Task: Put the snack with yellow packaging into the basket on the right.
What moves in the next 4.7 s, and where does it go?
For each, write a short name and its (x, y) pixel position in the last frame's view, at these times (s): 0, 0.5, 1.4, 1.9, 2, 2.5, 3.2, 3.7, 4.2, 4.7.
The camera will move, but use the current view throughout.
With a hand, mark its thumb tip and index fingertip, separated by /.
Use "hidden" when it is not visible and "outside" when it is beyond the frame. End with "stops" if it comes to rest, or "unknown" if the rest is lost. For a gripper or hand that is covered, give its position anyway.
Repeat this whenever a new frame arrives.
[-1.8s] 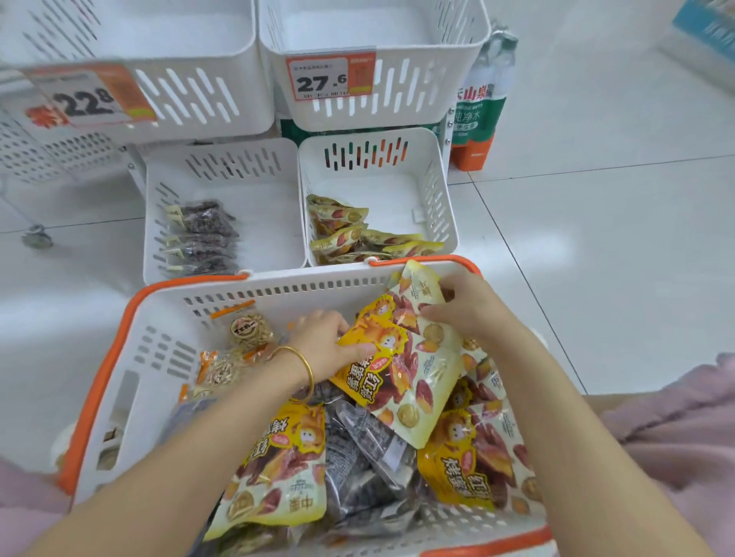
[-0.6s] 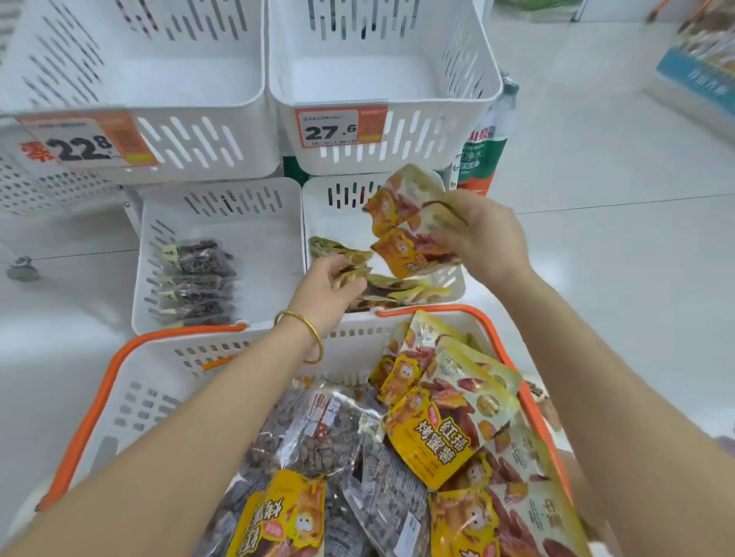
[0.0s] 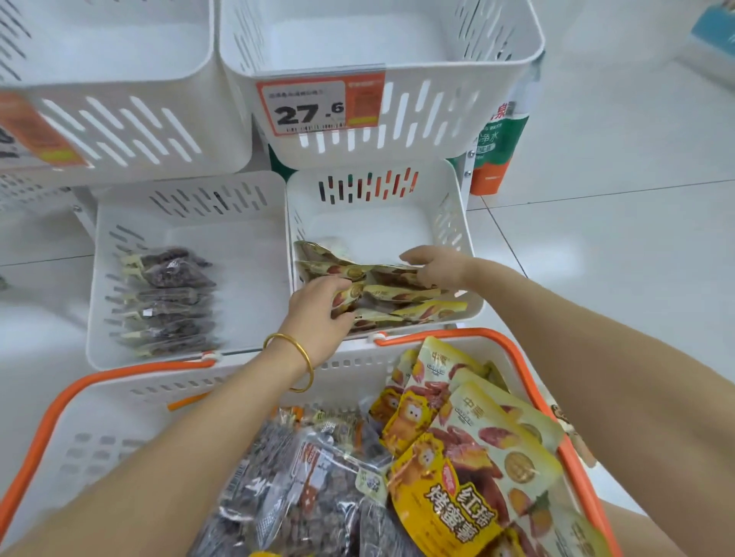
yellow sweet potato snack pouch: (396, 276) (407, 309) (407, 309) hidden hidden hidden hidden hidden hidden hidden
yellow sweet potato snack pouch: (471, 471) (471, 471) (430, 453) (426, 396) (427, 335) (410, 242) (421, 253) (433, 265) stops
yellow sweet potato snack pouch: (423, 390) (423, 390) (423, 390) (423, 390) (423, 390) (423, 390) (423, 390) (423, 390) (422, 402) (426, 427)
left hand: (352, 305)/(350, 272) (347, 392)/(355, 351) (430, 516)/(432, 407) (440, 448)/(404, 347) (437, 386)/(401, 293) (363, 254)/(356, 208) (340, 225)/(365, 226) (349, 261)/(370, 244) (343, 404)/(365, 377) (343, 417)/(364, 389)
right hand: (426, 278)/(403, 259) (503, 359)/(475, 344) (460, 412)/(452, 404) (437, 396)/(432, 351) (439, 330)/(448, 313) (414, 228)/(401, 215) (460, 257)/(448, 257) (491, 265)/(466, 252) (452, 380)/(463, 349) (441, 402)/(451, 401)

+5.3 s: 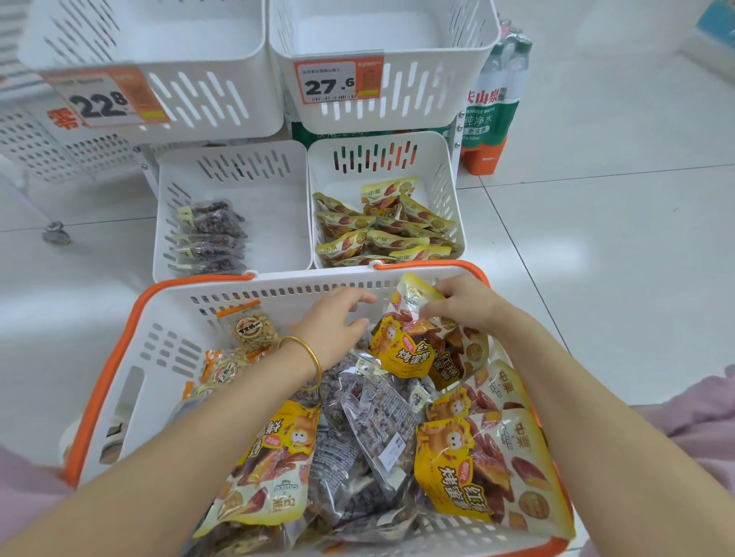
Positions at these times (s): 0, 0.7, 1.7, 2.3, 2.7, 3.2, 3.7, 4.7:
yellow sweet potato snack pouch: (408, 327) (355, 286) (327, 279) (318, 195) (332, 167) (351, 156) (367, 168) (341, 175)
yellow sweet potato snack pouch: hidden hidden (372, 314) (414, 168) (396, 150) (399, 191) (402, 191) (379, 186)
left hand: (365, 317)/(376, 294) (358, 312)/(346, 269) (314, 270)/(336, 287) (335, 209)/(321, 188) (335, 182)/(335, 148) (352, 169)/(355, 136) (359, 178)/(370, 154) (322, 169)/(331, 162)
right hand: (418, 313)/(438, 315) (351, 247)/(358, 247) (369, 260)/(363, 249) (424, 162)/(413, 145) (416, 151)/(404, 145) (416, 183)/(407, 178) (422, 189)/(412, 185) (408, 171)/(398, 157)

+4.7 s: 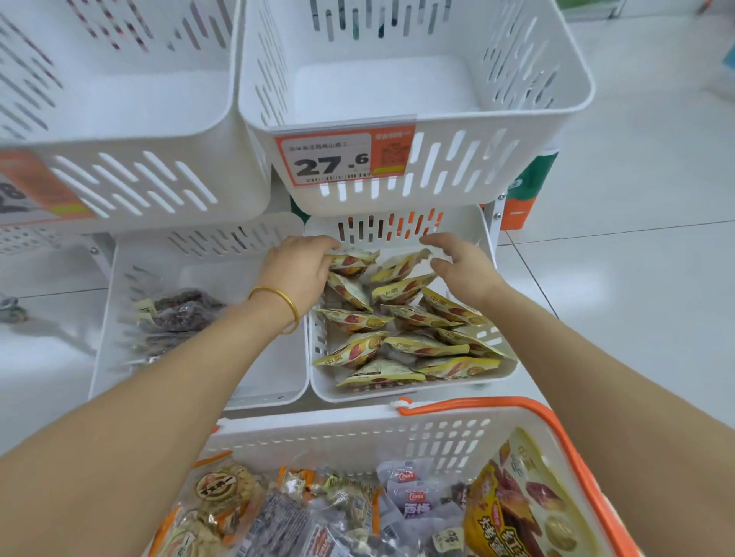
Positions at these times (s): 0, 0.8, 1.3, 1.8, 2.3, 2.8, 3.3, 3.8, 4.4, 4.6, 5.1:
yellow sweet potato snack pouch: (348, 261) (337, 317) (337, 317) (337, 317) (337, 317) (337, 317) hidden hidden hidden hidden hidden
yellow sweet potato snack pouch: (523, 502) (498, 533) outside (433, 551) (377, 490) (382, 520) (405, 321) (460, 253) (435, 260) (442, 262) (468, 286)
yellow sweet potato snack pouch: outside outside outside outside outside outside (483, 364) (467, 263) (455, 287) (455, 281) (473, 316)
left hand: (322, 253)/(335, 240) outside/(405, 532) outside/(453, 531) outside/(418, 556) outside/(371, 510) outside/(409, 552) (431, 387)/(395, 296) (406, 275)/(411, 246) (374, 280)/(398, 270) (378, 283)/(395, 270) (401, 519)/(420, 499)
right hand: (436, 255)/(421, 235) (556, 520)/(528, 460) outside outside (522, 554)/outside (453, 477)/(494, 475) (473, 333)/(482, 316) (470, 253)/(463, 228) (445, 270)/(446, 250) (451, 284)/(457, 254) (530, 523)/(509, 472)

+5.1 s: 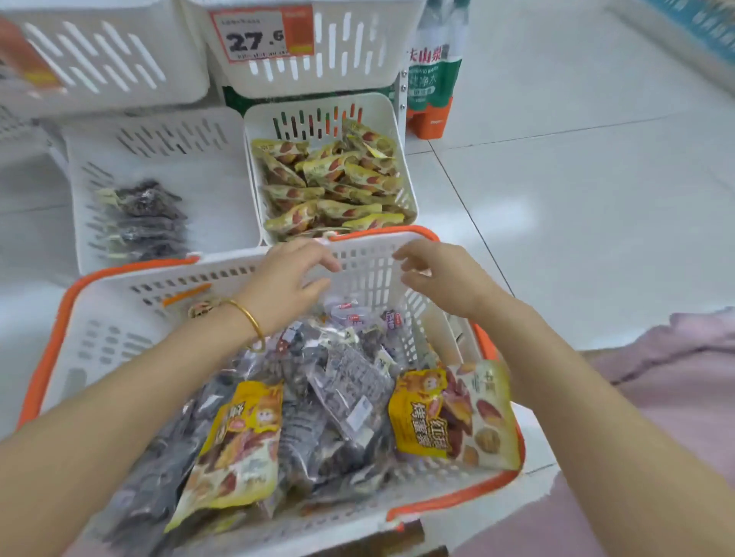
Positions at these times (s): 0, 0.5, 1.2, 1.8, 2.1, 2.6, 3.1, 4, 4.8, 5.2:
yellow sweet potato snack pouch: (452, 413) (445, 410) (322, 288) (292, 267) (283, 270) (287, 259) (305, 163) (324, 129) (301, 137) (309, 138)
yellow sweet potato snack pouch: hidden hidden hidden (346, 285) (334, 277) (345, 285) (360, 183) (385, 140) (355, 121) (366, 134)
left hand: (327, 275)/(338, 265) (352, 352)/(362, 327) (318, 312)/(306, 292) (314, 280)/(305, 263) (335, 278)/(320, 248) (329, 296)/(303, 263) (314, 171)/(297, 119) (295, 144)/(312, 108) (274, 124)/(284, 125) (296, 132)/(289, 115)
right hand: (404, 273)/(396, 255) (447, 397)/(454, 373) (430, 336)/(402, 301) (354, 256)/(339, 257) (334, 275)/(325, 237) (338, 247)/(351, 170) (350, 152)/(341, 141) (401, 114)/(397, 115) (373, 96)/(373, 103) (390, 149)/(382, 118)

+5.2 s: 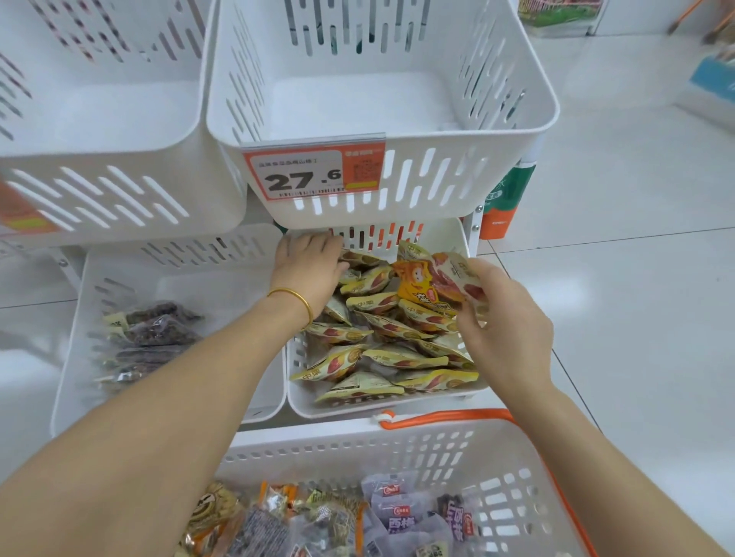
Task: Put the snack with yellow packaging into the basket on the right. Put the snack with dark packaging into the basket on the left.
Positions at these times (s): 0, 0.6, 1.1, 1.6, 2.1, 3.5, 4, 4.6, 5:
yellow sweet potato snack pouch: (436, 279) (449, 234) (431, 241) (431, 249) (431, 249) hidden hidden hidden hidden
yellow sweet potato snack pouch: outside outside outside outside outside (414, 349) (400, 250) (381, 246) (382, 245)
left hand: (344, 258)/(338, 236) (381, 277)/(385, 231) (376, 280)/(373, 234) (356, 323)/(352, 272) outside (346, 353)/(325, 306) (369, 277)/(353, 238) (365, 282)/(356, 237) (353, 297)/(344, 250)
right hand: (468, 299)/(460, 261) (486, 230)/(464, 216) (464, 254)/(444, 220) (440, 300)/(432, 272) outside/(293, 556) (425, 363)/(427, 348) (434, 245)/(412, 234) (406, 264)/(403, 233) (391, 288)/(397, 252)

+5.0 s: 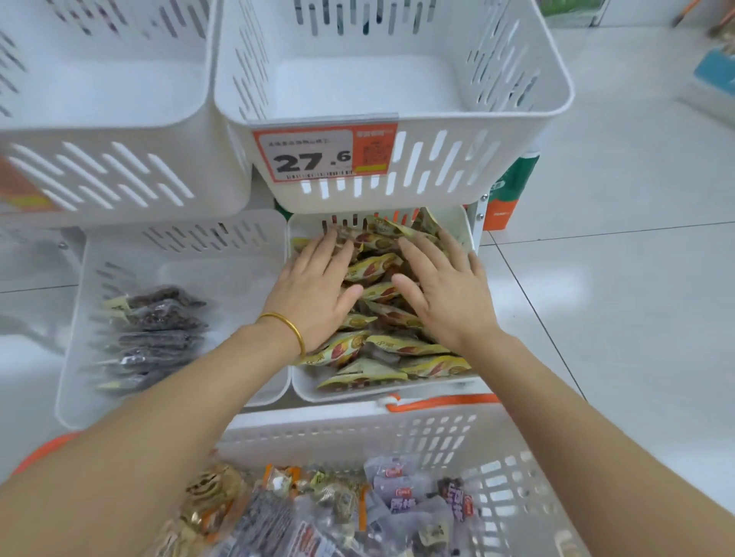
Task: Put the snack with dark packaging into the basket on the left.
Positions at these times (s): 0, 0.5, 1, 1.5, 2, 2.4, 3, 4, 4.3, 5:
clear packet of dark snacks: outside outside outside (217, 539) (193, 529) outside outside (182, 299) (221, 350) (153, 418)
clear packet of dark snacks: hidden outside outside (316, 556) outside outside (252, 540) (183, 308) (224, 354) (159, 412)
left hand: (359, 282)/(350, 235) outside/(225, 500) outside outside outside/(166, 521) outside outside/(207, 515) (92, 378)/(76, 340) (116, 398)/(121, 353) (90, 408)/(103, 364)
right hand: (397, 272)/(402, 237) outside/(371, 538) outside (370, 514)/(389, 545) outside/(294, 544) outside outside/(306, 526) (163, 320)/(191, 262) (222, 360)/(219, 322) (212, 413)/(188, 416)

